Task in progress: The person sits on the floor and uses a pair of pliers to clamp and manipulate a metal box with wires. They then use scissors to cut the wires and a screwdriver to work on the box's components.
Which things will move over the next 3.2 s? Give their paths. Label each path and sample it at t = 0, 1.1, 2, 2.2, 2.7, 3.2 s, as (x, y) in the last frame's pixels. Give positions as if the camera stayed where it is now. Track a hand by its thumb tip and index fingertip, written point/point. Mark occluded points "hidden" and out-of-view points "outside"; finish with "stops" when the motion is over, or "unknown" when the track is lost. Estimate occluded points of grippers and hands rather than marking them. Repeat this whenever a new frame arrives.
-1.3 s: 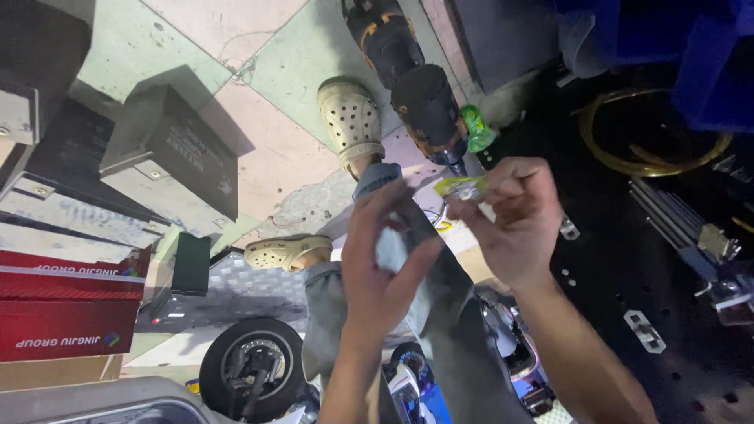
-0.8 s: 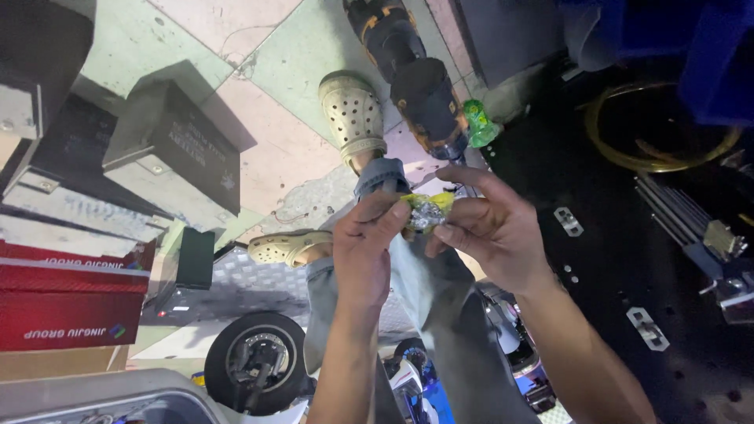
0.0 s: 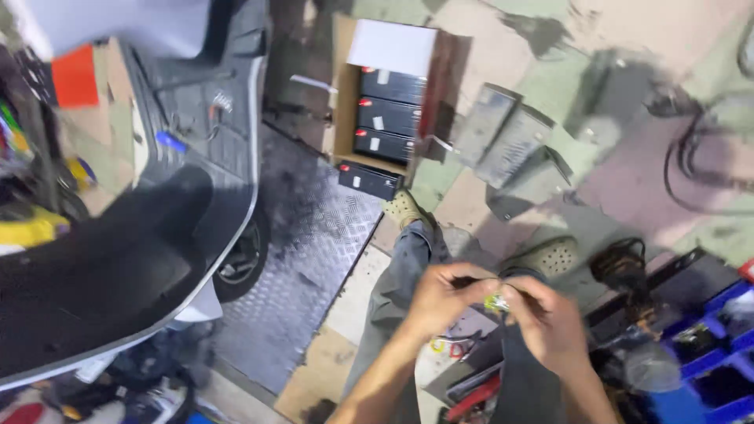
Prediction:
small yellow-green plastic packet of screws: (496, 303) (217, 107) (233, 115) (217, 112) (206, 101) (197, 102)
left hand: (499, 286)/(493, 277) (201, 119)/(208, 118) (223, 144)/(219, 138) (213, 112)/(211, 109) (191, 99)/(194, 102) (175, 96)/(181, 99)
right hand: (503, 289)/(496, 293) (222, 94)/(223, 102) (227, 102)/(235, 110) (212, 100)/(217, 111) (218, 95)/(214, 101) (210, 94)/(210, 96)

